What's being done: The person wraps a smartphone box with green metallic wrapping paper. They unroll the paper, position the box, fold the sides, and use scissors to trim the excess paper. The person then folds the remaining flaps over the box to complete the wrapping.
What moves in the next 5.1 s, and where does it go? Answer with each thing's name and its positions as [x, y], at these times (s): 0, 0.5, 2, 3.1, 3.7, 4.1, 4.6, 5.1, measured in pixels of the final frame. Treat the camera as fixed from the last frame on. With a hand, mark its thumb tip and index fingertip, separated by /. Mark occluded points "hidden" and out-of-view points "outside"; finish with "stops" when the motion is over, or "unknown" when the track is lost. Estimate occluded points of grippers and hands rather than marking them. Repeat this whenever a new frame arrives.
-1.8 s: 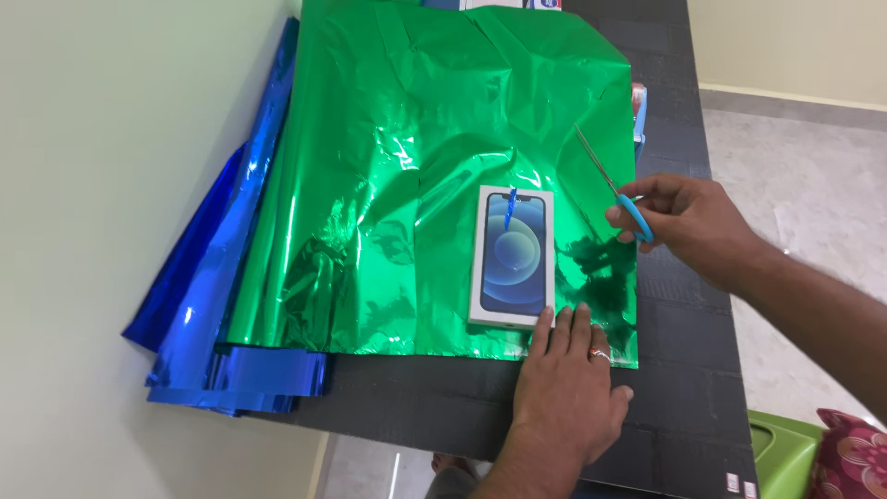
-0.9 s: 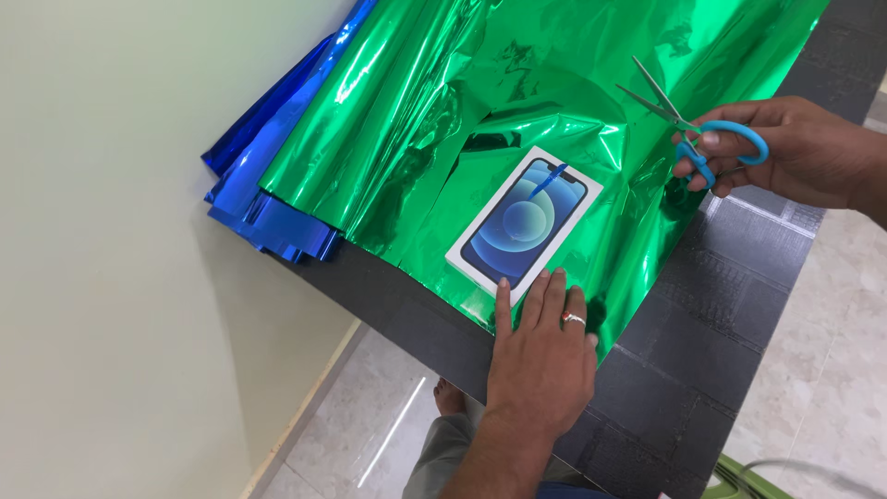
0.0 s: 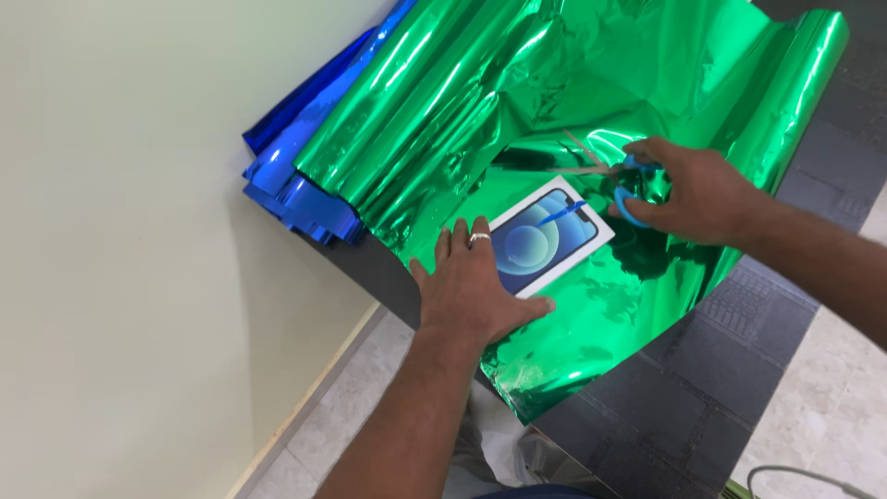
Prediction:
blue-handled scissors: [618, 172] [621, 191] [615, 184] [760, 305] [801, 349] [785, 342] [757, 319] [746, 316]
white smartphone box with blue phone picture: [541, 241] [527, 240] [510, 251] stops
large green metallic wrapping sheet: [554, 118] [549, 111] [537, 132] [574, 137] [576, 135] [572, 138] stops
left hand: [546, 316]/[473, 219] [508, 320]/[470, 202] [437, 167]/[427, 129] [678, 350]/[658, 314] [677, 308]/[659, 304] [682, 309]/[665, 305] [703, 350]/[684, 298] [692, 328]/[687, 319]
right hand: [626, 211]/[632, 148] [621, 229]/[642, 172] [609, 229]/[629, 171] [781, 320]/[742, 317] [830, 364]/[791, 365] [808, 354]/[784, 357] [778, 324]/[752, 333] [768, 324]/[742, 332]

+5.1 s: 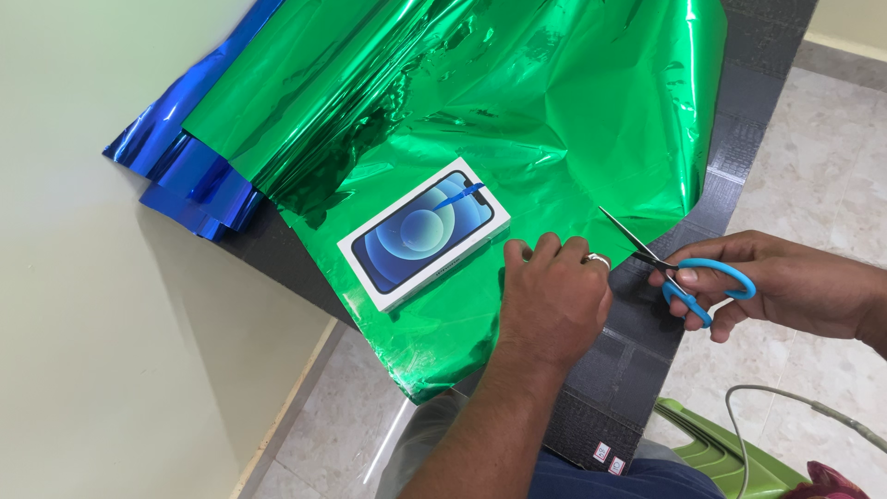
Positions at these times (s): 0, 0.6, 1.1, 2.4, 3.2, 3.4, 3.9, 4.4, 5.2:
blue-handled scissors: [664, 266] [663, 258] [667, 273] [646, 259] [620, 240] [618, 236] [599, 215] [589, 212] [576, 197]
left hand: [600, 284]/[595, 275] [603, 284]/[597, 275] [602, 287]/[595, 277] [606, 284]/[601, 273] [607, 282]/[601, 273] [606, 282]/[599, 275] [607, 278]/[600, 271] [608, 277]/[606, 260] [607, 279]/[600, 272]
right hand: [680, 271]/[665, 283] [682, 260]/[668, 278] [677, 280]/[662, 286] [647, 257]/[643, 274] [624, 244]/[612, 258] [623, 241]/[612, 258] [603, 215]/[596, 239] [597, 217]/[584, 233] [580, 198]/[578, 215]

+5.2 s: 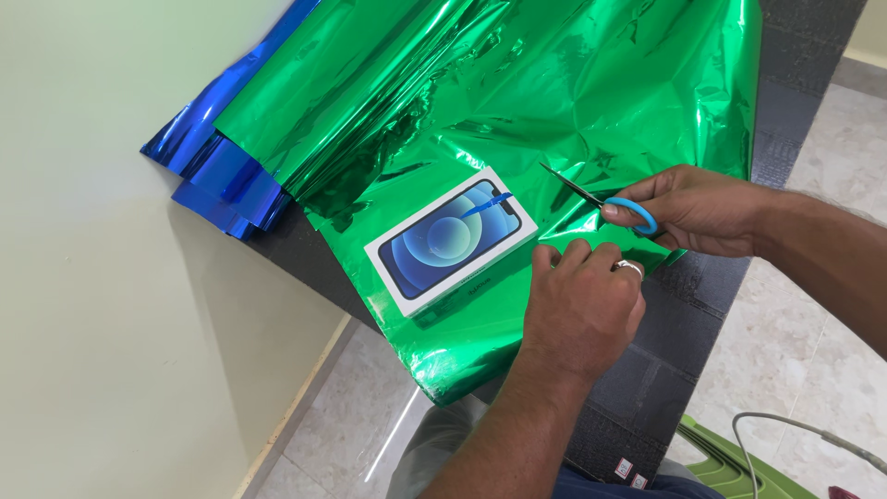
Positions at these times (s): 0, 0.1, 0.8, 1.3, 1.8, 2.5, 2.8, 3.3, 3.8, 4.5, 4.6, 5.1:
blue-handled scissors: [603, 207] [597, 202] [583, 184] [572, 174] [561, 166] [548, 146] [542, 130] [532, 130] [524, 125] [519, 120] [520, 120] [584, 97]
large green metallic wrapping sheet: [502, 111] [503, 111] [505, 107] [508, 100] [506, 96] [505, 92] [503, 81] [498, 76] [497, 79] [469, 77] stops
left hand: [632, 291]/[625, 284] [632, 291]/[626, 284] [632, 288]/[625, 283] [633, 285]/[626, 282] [635, 284]/[625, 280] [635, 282]/[624, 281] [634, 282]/[624, 284] [634, 280]/[625, 286] [635, 281]/[627, 292] [634, 281]/[627, 291] [634, 282]/[627, 290] [642, 291]/[610, 249]
right hand: [607, 209]/[603, 225] [604, 206]/[603, 223] [592, 190]/[592, 208] [581, 180]/[582, 199] [574, 177]/[570, 191] [565, 160]/[563, 176] [555, 142]/[552, 162] [550, 147]/[549, 162] [540, 137]/[542, 157] [536, 136]/[537, 152] [536, 133]/[535, 148] [596, 123]/[600, 123]

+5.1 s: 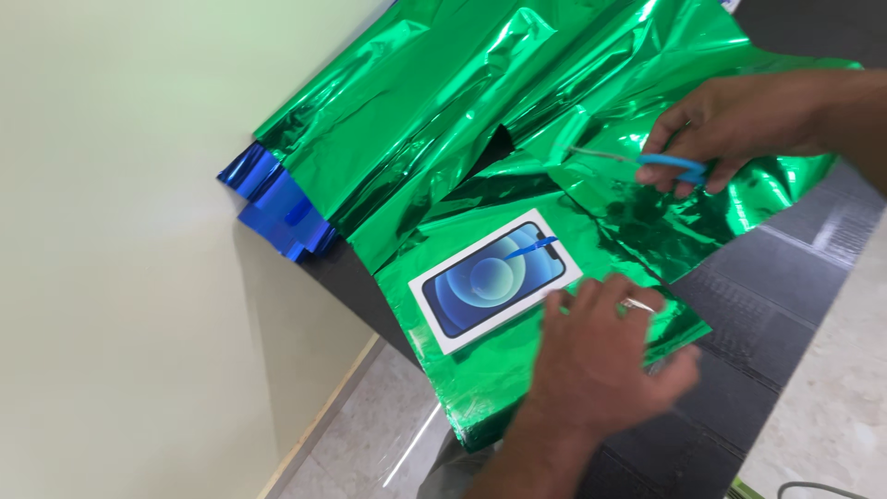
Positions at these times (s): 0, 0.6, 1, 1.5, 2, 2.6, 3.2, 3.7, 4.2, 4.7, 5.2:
blue-handled scissors: [643, 161] [607, 212] [471, 155] [456, 167] [683, 275] hidden hidden outside stops
white smartphone box with blue phone picture: [495, 280] [497, 265] [447, 251] stops
large green metallic wrapping sheet: [520, 90] [520, 90] [520, 90] [520, 90] [520, 90] [511, 113] [484, 99] [431, 81] [452, 114] [398, 78] [407, 91]
small square of green metallic paper: [534, 326] [548, 319] [516, 310] stops
left hand: [688, 357]/[657, 309] [510, 302]/[480, 227] [541, 214]/[519, 176] [520, 222]/[542, 219] [502, 172]/[501, 149] [465, 135]/[468, 116] [509, 81]/[514, 67] outside/[465, 4] outside [451, 8]/[438, 10] [399, 36]/outside
right hand: [648, 176]/[651, 173] [642, 238]/[669, 212] [559, 198]/[573, 190] [546, 220]/[553, 211] [698, 295]/[731, 301] [670, 207]/[709, 219] [620, 89]/[639, 97] [461, 31]/outside [504, 94]/[528, 119] [415, 40]/[434, 25] [448, 82]/[474, 93]

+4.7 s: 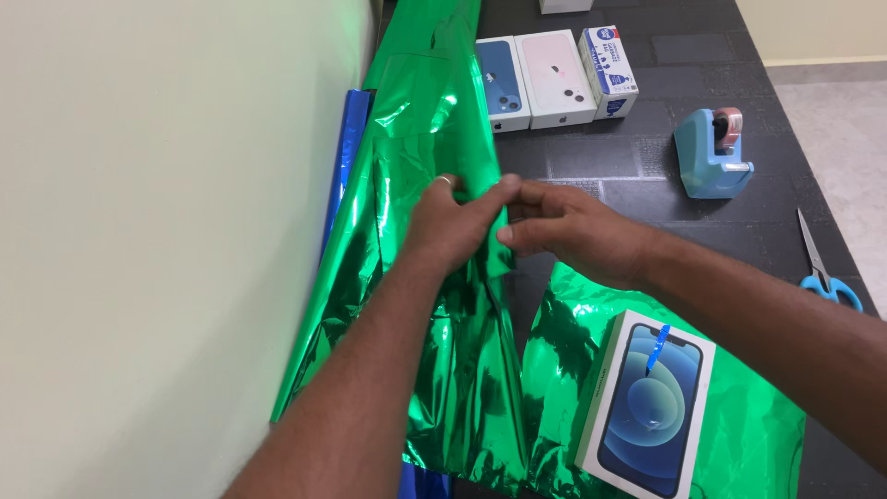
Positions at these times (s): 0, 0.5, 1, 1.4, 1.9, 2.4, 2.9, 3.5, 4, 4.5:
white smartphone box with blue phone picture: [649, 408] [649, 408] [649, 408] [649, 408] [649, 408] [622, 404] [620, 332] [635, 353] stops
large green metallic wrapping sheet: [423, 256] [432, 263] [416, 271] [412, 298] [382, 289] [382, 289] [382, 289] [374, 290] [357, 313] [376, 341]
small square of green metallic paper: [721, 409] [721, 409] [721, 409] [721, 409] [566, 373] [631, 398] [627, 335] [643, 358] stops
left hand: [506, 182]/[448, 182] [429, 222]/[368, 195] [380, 257]/[356, 224] [386, 213]/[374, 180] [532, 330]/[535, 275] [547, 435]/[559, 324] [549, 382]/[522, 279] [439, 293]/[397, 242] [410, 276]/[382, 266] [468, 304]/[443, 241]
right hand: [511, 230]/[489, 203] [504, 242]/[511, 235] [453, 239]/[477, 219] [422, 286]/[414, 260] [591, 265]/[582, 255] [661, 426]/[686, 328] [633, 338]/[645, 254] [624, 312]/[655, 255] [626, 310]/[658, 255] [630, 304]/[667, 253]

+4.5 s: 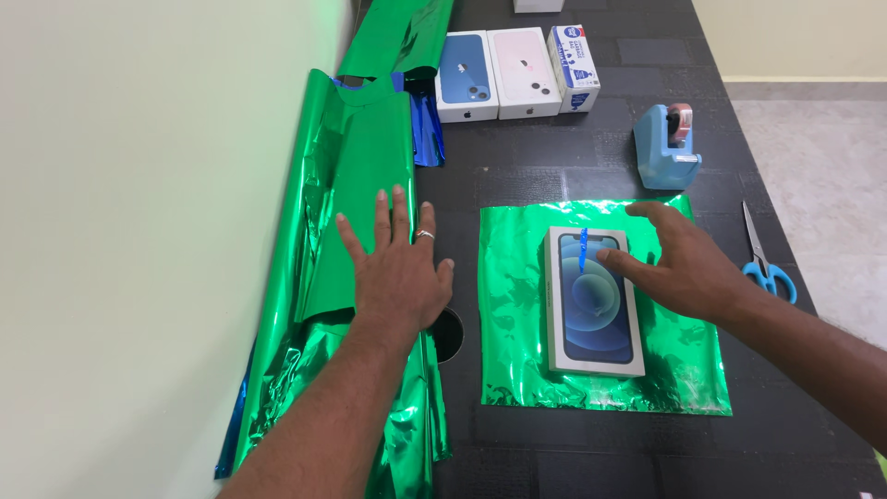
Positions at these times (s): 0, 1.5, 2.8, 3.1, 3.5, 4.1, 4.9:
white smartphone box with blue phone picture: [593, 299] [581, 251] [576, 227] stops
large green metallic wrapping sheet: [353, 277] [377, 279] stops
small square of green metallic paper: [603, 305] [586, 254] [581, 231] [576, 229] [579, 231] [616, 225] [611, 220]
left hand: [447, 263]/[422, 203] [511, 291]/[474, 233] [492, 277]/[469, 251] [493, 268]/[467, 236] [508, 271]/[491, 226] [539, 265]/[522, 215] [536, 290]/[547, 239]
right hand: [598, 256]/[633, 211] [594, 324]/[604, 225] [595, 303]/[590, 235] [591, 304]/[586, 236] [591, 297]/[594, 230] stops

